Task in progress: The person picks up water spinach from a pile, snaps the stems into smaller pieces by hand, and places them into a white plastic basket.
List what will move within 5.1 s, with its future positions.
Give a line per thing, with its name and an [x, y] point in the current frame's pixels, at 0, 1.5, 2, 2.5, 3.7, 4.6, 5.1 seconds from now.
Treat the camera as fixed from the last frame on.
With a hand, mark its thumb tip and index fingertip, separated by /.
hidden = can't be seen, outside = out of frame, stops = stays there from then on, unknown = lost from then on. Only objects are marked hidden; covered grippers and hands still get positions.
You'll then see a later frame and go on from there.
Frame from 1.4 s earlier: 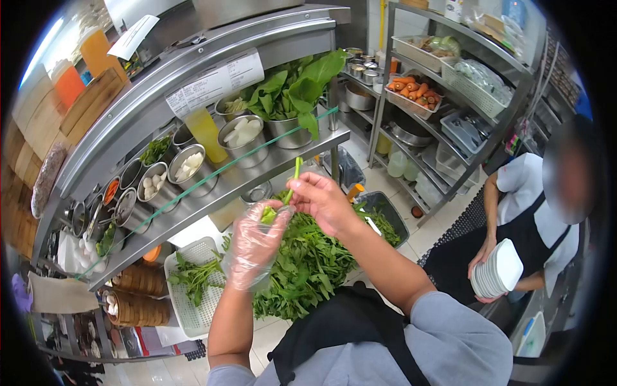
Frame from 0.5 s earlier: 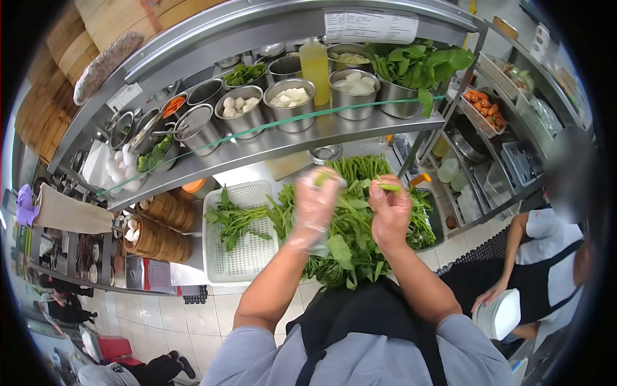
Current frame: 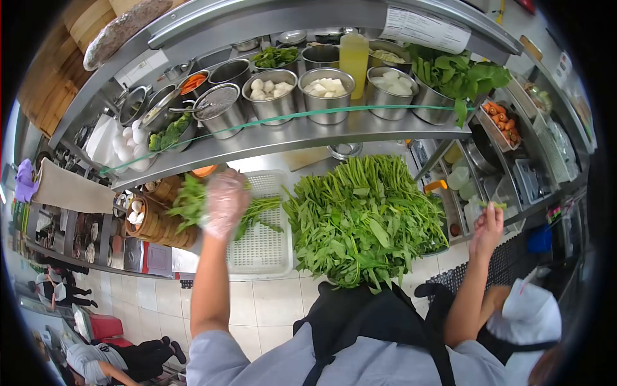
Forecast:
bunch of water spinach sprigs: [201, 198] [253, 206] stops
bunch of leafy water spinach stalks: hidden hidden [382, 187] [406, 180] [475, 163] [441, 179] [429, 193]
left hand: [246, 188]/[241, 178] [388, 212]/[381, 206] [391, 194]/[379, 199] [417, 189]/[409, 185] [372, 201]/[358, 203] [440, 190]/[431, 196] [427, 200]/[419, 207]
right hand: [491, 203]/[490, 203] [409, 203]/[408, 197] [413, 201]/[414, 186] [409, 171]/[411, 170] [486, 108]/[474, 102] [448, 132]/[433, 126] [446, 155]/[428, 144]

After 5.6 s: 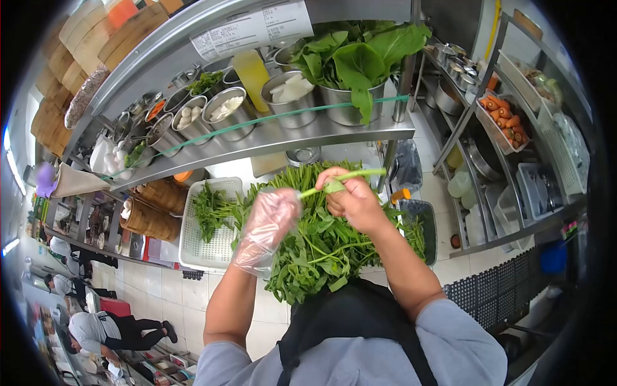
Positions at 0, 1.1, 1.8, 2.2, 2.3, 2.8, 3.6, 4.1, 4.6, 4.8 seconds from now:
bunch of leafy water spinach stalks: [301, 196] [273, 191] [259, 231] [284, 217] [287, 224] [282, 233] [279, 209] [305, 264] [303, 220] [295, 211]
water spinach stalk: hidden [274, 175] [308, 160] [301, 174] [311, 178] [320, 190] [350, 191] hidden hidden hidden
left hand: [294, 191]/[297, 212] [285, 188]/[281, 189] [277, 233]/[267, 214] [301, 217]/[289, 218] [303, 219]/[292, 222] [295, 235]/[286, 246] [284, 171]/[281, 180] [326, 266]/[315, 260] [315, 230]/[303, 230] [305, 219]/[294, 223]
right hand: [326, 182]/[320, 186] [293, 199]/[295, 187] [303, 165]/[305, 170] [292, 191]/[295, 185] [301, 188]/[297, 175] [321, 177]/[310, 176] [322, 197]/[318, 188] [432, 207]/[438, 206] [354, 218]/[362, 211] [328, 214]/[324, 203]

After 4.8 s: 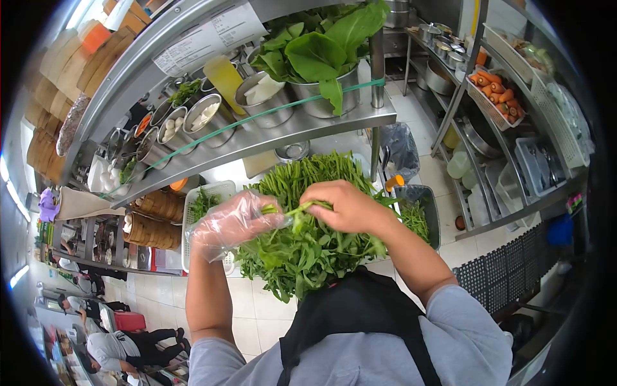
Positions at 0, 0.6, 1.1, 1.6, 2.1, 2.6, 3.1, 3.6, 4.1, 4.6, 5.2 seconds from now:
bunch of leafy water spinach stalks: [275, 211] [273, 199] [199, 203] [216, 206] [168, 238] [226, 195] [275, 208] [246, 206] [259, 215] [263, 207] [271, 210]
thin water spinach sprig: [307, 207] [292, 195] [426, 172] hidden hidden hidden hidden hidden hidden hidden hidden
leafy water spinach sprig: hidden hidden hidden hidden [259, 173] [249, 192] [279, 202] hidden hidden hidden hidden
water spinach stalk: hidden hidden hidden hidden hidden hidden hidden hidden hidden [285, 180] [304, 181]
left hand: [284, 219]/[275, 223] [283, 197]/[281, 195] [147, 178]/[156, 179] [140, 173]/[150, 175] [150, 213]/[146, 212] [236, 192]/[236, 181] [271, 206]/[264, 201] [229, 167]/[235, 178] [283, 198]/[272, 197] [274, 209]/[265, 203] [288, 213]/[271, 210]
right hand: [310, 210]/[305, 200] [300, 204]/[314, 206] [425, 176]/[429, 182] [268, 225]/[261, 196] [266, 199]/[268, 198] [280, 199]/[280, 200] [286, 205]/[290, 204] [303, 185]/[298, 192] [363, 158]/[360, 175] [307, 176]/[303, 176] [293, 181]/[286, 184]

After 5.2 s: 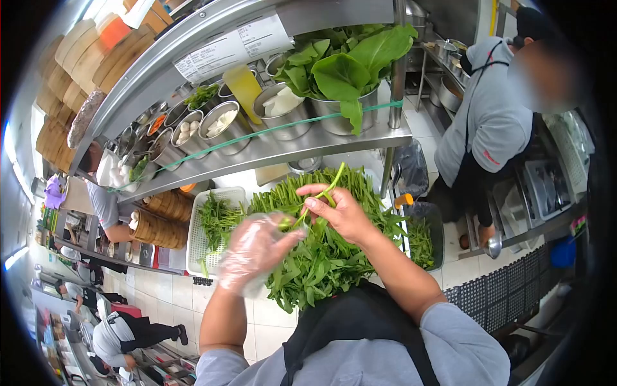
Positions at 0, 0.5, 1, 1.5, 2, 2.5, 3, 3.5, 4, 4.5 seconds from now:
bunch of leafy water spinach stalks: [283, 225] [272, 233] [305, 225] [245, 217] [292, 223] [285, 234] [266, 219] [294, 217] [315, 226] [311, 195]
water spinach stalk: [318, 198] [313, 211] [321, 215] [429, 201] hidden hidden hidden hidden hidden hidden
water spinach stalk: hidden hidden hidden hidden hidden [285, 212] [292, 184] [311, 185] [336, 194] [335, 174]
left hand: [301, 229]/[283, 224] [286, 247]/[276, 243] [316, 227]/[312, 223] [237, 182]/[247, 192] [302, 229]/[293, 229] [296, 243]/[287, 234] [286, 226]/[284, 225] [307, 223]/[300, 223] [328, 234]/[308, 225] [328, 201]/[323, 202]
right hand: [308, 198]/[300, 199] [346, 180]/[345, 201] [314, 204]/[316, 215] [423, 182]/[421, 191] [403, 203]/[407, 195] [288, 200]/[291, 191] [290, 196]/[289, 201] [310, 198]/[310, 208] [360, 156]/[344, 172] [333, 163]/[329, 172]

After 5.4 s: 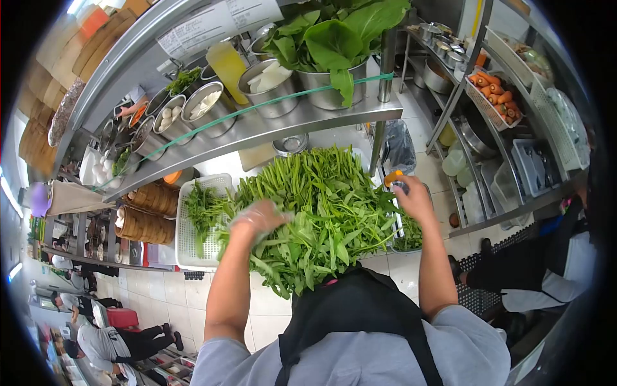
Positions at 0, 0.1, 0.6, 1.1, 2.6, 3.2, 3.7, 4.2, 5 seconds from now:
bunch of leafy water spinach stalks: [270, 222] [270, 221] [258, 204] [202, 210] [305, 170] [257, 177] [277, 202] [267, 193] [315, 185]
water spinach stalk: hidden hidden [265, 162] [315, 139] [339, 150] [419, 157] hidden hidden hidden
water spinach stalk: hidden hidden hidden hidden hidden hidden hidden [303, 164] [338, 166]
left hand: [287, 212]/[269, 210] [287, 215]/[271, 213] [278, 212]/[264, 203] [226, 197]/[226, 195] [319, 175]/[313, 167] [257, 140]/[263, 153] [297, 191]/[275, 185] [284, 204]/[269, 193] [327, 202]/[307, 178]
right hand: [397, 186]/[400, 176] [382, 182]/[382, 172] [264, 175]/[265, 173] [330, 115]/[313, 110] [336, 147]/[329, 154] [410, 149]/[407, 142] [398, 183]/[400, 172] [300, 162]/[291, 173] [348, 177]/[359, 181]

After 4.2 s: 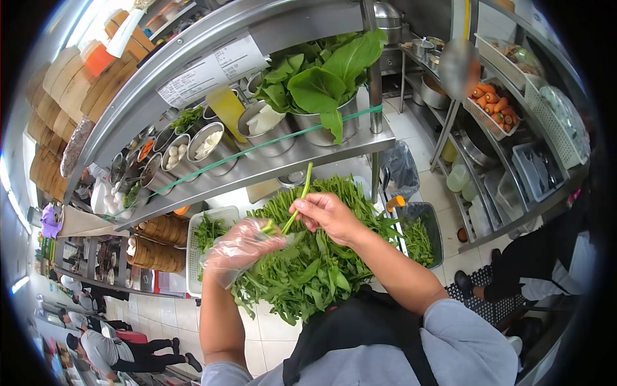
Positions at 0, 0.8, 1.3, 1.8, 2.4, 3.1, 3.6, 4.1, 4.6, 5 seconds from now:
bunch of leafy water spinach stalks: [268, 230] [313, 220] [310, 231] [343, 221] [251, 197] [309, 235] [286, 245] [276, 237] [265, 229] [262, 230]
water spinach stalk: [301, 201] [333, 201] [343, 222] [356, 219] hidden hidden hidden hidden hidden hidden
water spinach stalk: hidden hidden hidden hidden hidden hidden [308, 219] [301, 217] [293, 216] [299, 220]
left hand: [283, 240]/[270, 229] [324, 236]/[306, 213] [310, 238]/[294, 214] [354, 230]/[347, 222] [253, 173]/[257, 171] [321, 237]/[306, 242] [290, 250]/[287, 239] unknown
right hand: [298, 200]/[290, 210] [342, 212]/[353, 214] [392, 203]/[381, 210] [368, 223]/[357, 223] [424, 192]/[426, 190] [360, 203]/[360, 197] [306, 208]/[308, 200] unknown

